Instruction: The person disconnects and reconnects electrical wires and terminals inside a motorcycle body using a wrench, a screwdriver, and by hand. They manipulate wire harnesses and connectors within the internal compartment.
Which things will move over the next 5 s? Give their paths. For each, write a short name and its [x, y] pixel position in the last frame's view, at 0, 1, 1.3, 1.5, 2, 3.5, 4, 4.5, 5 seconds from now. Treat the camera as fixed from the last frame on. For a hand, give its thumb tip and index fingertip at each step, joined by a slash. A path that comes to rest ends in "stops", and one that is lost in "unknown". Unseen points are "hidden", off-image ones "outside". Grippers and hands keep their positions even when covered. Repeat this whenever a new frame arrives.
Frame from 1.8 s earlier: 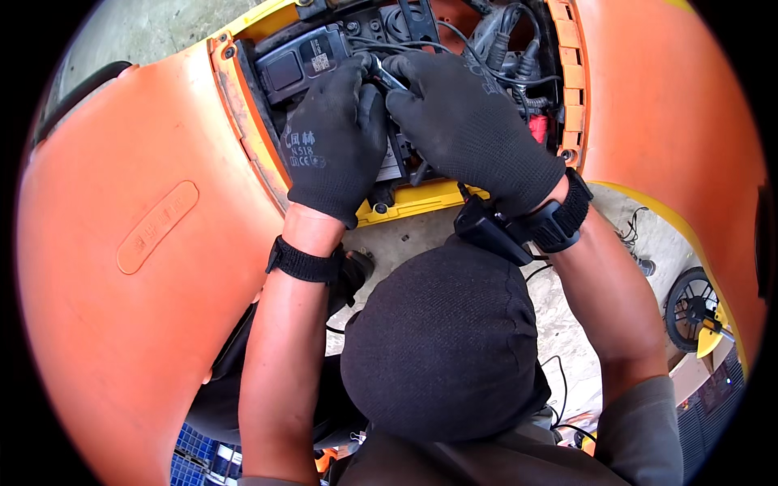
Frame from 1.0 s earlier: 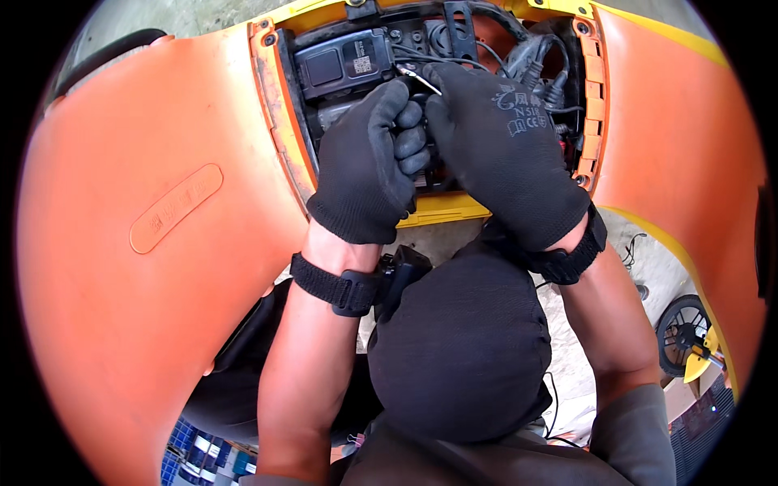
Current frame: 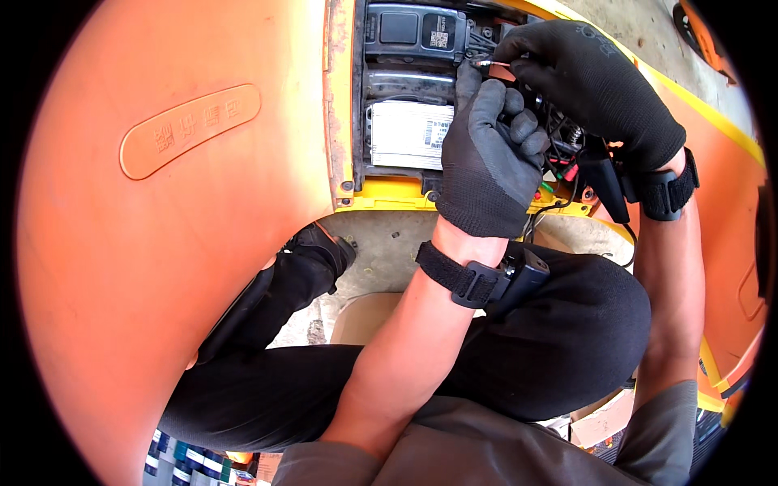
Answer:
silver open-end wrench: [498, 64] [493, 59] [496, 64] [495, 73] [495, 69] [484, 61] [531, 86] [545, 120] [551, 128]
left hand: [498, 84]/[486, 59] [485, 85]/[496, 65] [491, 84]/[491, 67] [495, 86]/[495, 78] [485, 81]/[487, 71] [468, 70]/[478, 77] [477, 73]/[477, 69] [477, 76]/[467, 69] [473, 73]/[457, 68]
right hand: [516, 66]/[505, 51] [509, 68]/[511, 60] [517, 81]/[511, 70] [515, 79]/[509, 67] [513, 73]/[502, 57] [507, 58]/[503, 51] [554, 103]/[548, 98] [560, 143]/[551, 139] [564, 152]/[555, 139]

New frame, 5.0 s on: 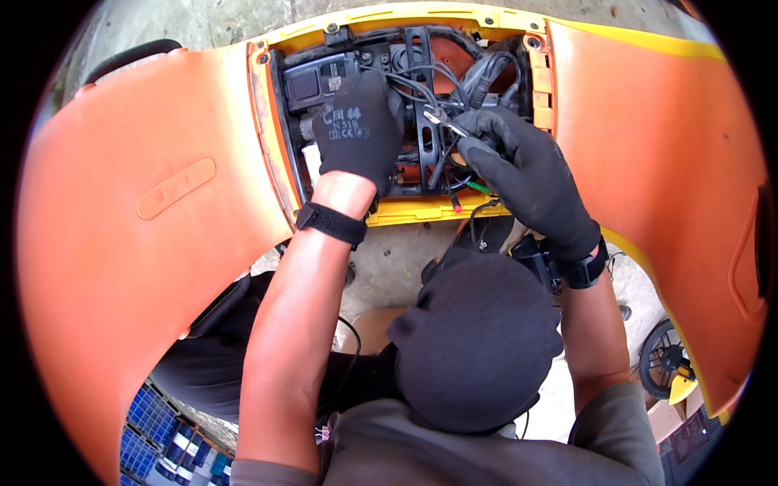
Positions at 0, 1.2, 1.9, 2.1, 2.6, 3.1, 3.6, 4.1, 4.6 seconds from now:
silver open-end wrench: [455, 128] [421, 81] [416, 69] [418, 65] [479, 69] [404, 95] [402, 83] [386, 80] [395, 81]
left hand: [393, 96]/[379, 95] [322, 111]/[302, 82] [339, 103]/[325, 61] [339, 104]/[324, 62] [346, 98]/[329, 62] [350, 97]/[337, 67] [350, 80]/[346, 60] [341, 78]/[336, 57] [345, 69]/[342, 53]
right hand: [469, 149]/[469, 137] [428, 112]/[428, 60] [437, 84]/[429, 39] [436, 79]/[432, 39] [467, 101]/[458, 88] [412, 124]/[409, 108] [412, 94]/[408, 77] [398, 94]/[399, 75] [406, 95]/[406, 79]

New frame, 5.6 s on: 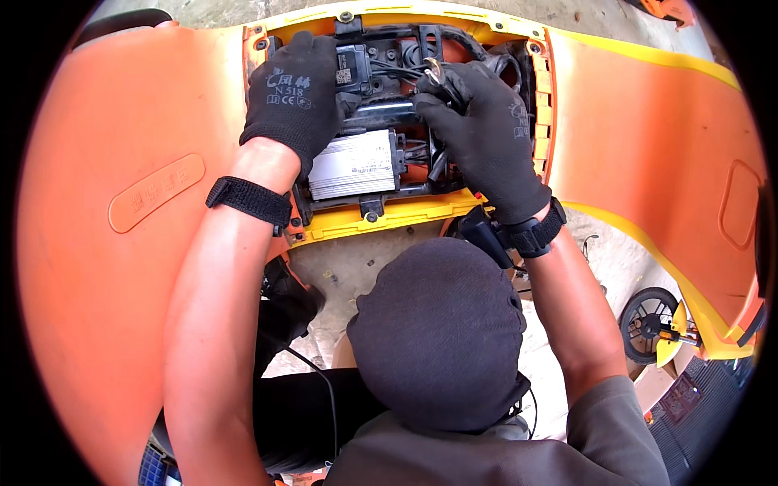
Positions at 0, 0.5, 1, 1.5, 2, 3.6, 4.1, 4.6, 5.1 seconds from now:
silver open-end wrench: [440, 80] [423, 73] [405, 78] [395, 74] [406, 70] [459, 83] [514, 290] [509, 289] [484, 244]
left hand: [337, 92]/[329, 48] [336, 81]/[331, 54] [341, 84]/[328, 50] [344, 88]/[333, 53] [345, 57]/[339, 43] [338, 83]/[326, 52] [323, 76]/[312, 46] [326, 84]/[303, 54] [331, 86]/[320, 53]
right hand: [425, 102]/[435, 91] [408, 91]/[416, 74] [398, 94]/[408, 75] [394, 92]/[398, 78] [408, 85]/[405, 67] [461, 102]/[469, 98] [520, 281]/[523, 279] [514, 270]/[514, 265] [487, 260]/[488, 245]

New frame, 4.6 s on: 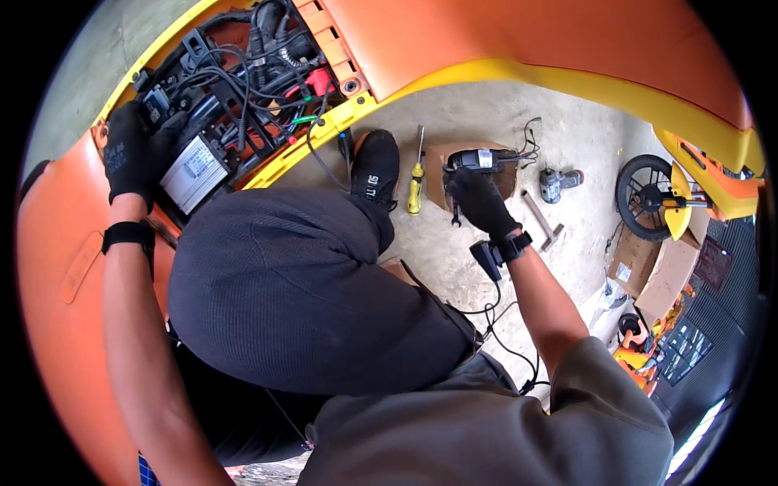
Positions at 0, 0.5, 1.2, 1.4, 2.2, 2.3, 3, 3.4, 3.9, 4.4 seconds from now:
silver open-end wrench: [455, 209] [414, 174] hidden hidden hidden hidden hidden hidden hidden hidden
yellow-handled screwdriver: [416, 180] [422, 185] [449, 214] [457, 223] [145, 103] [141, 109] [135, 114] [121, 136] [109, 151] [135, 145]
left hand: [171, 121]/[144, 111] [175, 119]/[152, 103] [188, 109]/[144, 100] [193, 101]/[147, 94] [197, 98]/[152, 99] [198, 101]/[154, 101] [196, 100]/[156, 95] [183, 101]/[157, 92] [165, 104]/[154, 93] [175, 106]/[154, 94]
right hand: [449, 187]/[449, 183] [425, 188]/[419, 173] [421, 216]/[419, 194] [460, 228]/[449, 208] [204, 61]/[140, 43] [191, 79]/[135, 66] [176, 77]/[126, 82] [140, 121]/[105, 114] [111, 135]/[83, 130] [178, 117]/[131, 140]

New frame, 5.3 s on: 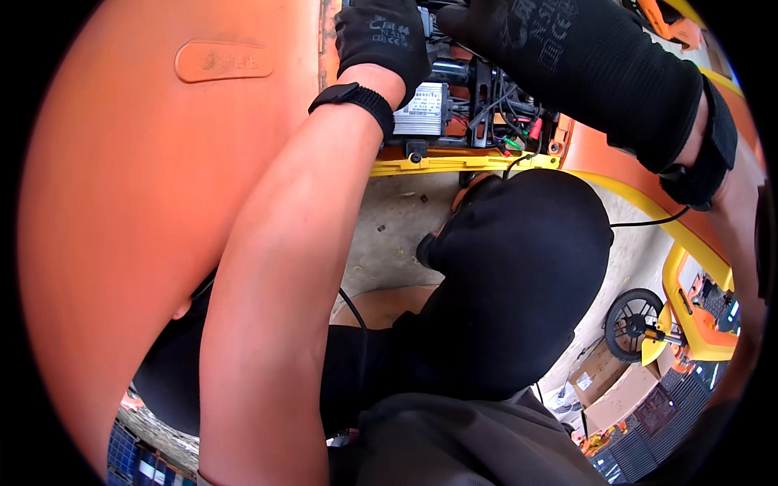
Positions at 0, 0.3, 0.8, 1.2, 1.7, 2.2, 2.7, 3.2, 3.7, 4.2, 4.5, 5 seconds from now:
yellow-handled screwdriver: [479, 31] [480, 25] [450, 12] [461, 15] [478, 20] [486, 19] [475, 23] [483, 20] [467, 21] [469, 11] [478, 7] [483, 9]
left hand: [413, 46]/[393, 3] [418, 42]/outside [394, 41]/[364, 9] [424, 39]/outside [420, 38]/[392, 4] [402, 35]/[391, 1] [405, 35]/outside [406, 26]/outside [404, 31]/[389, 0] stops
right hand: [493, 38]/[474, 19] [523, 28]/[524, 10] outside [512, 21]/[518, 17] [527, 16]/[537, 16] [531, 12]/[518, 2] [515, 17]/[500, 7] [539, 30]/[519, 5] [523, 35]/outside [501, 13]/outside outside [506, 13]/outside

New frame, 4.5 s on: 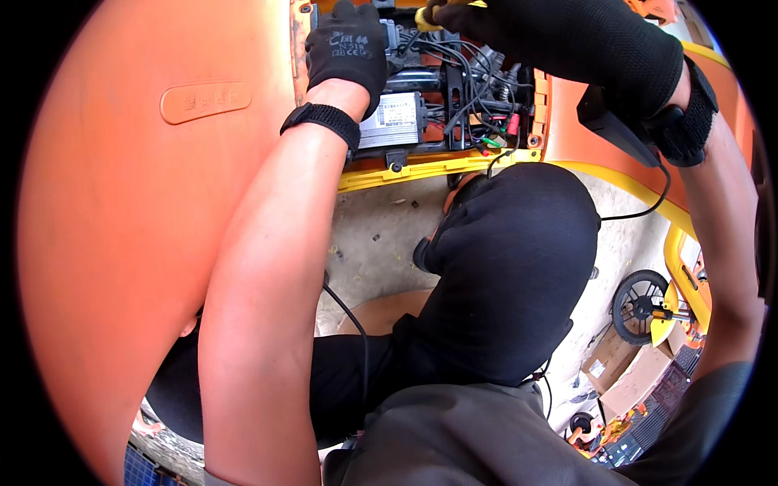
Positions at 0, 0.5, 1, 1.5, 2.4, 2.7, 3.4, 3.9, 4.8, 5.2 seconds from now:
yellow-handled screwdriver: [429, 17] [432, 19] hidden hidden hidden [443, 28] [452, 24] [449, 23] [462, 21] [488, 4]
left hand: [378, 49]/[360, 18] [374, 50]/[358, 18] [382, 52]/[368, 17] [353, 67]/[338, 31] [368, 58]/[353, 18] [378, 56]/[364, 10] [382, 54]/[373, 10] [389, 56]/[373, 11] [370, 64]/[357, 22] [366, 64]/[354, 24]
right hand: outside [455, 19]/outside [416, 65]/[393, 37] [380, 64]/[377, 46] [423, 19]/outside [472, 23]/outside [467, 14]/outside [466, 9]/outside [483, 6]/outside [519, 1]/outside

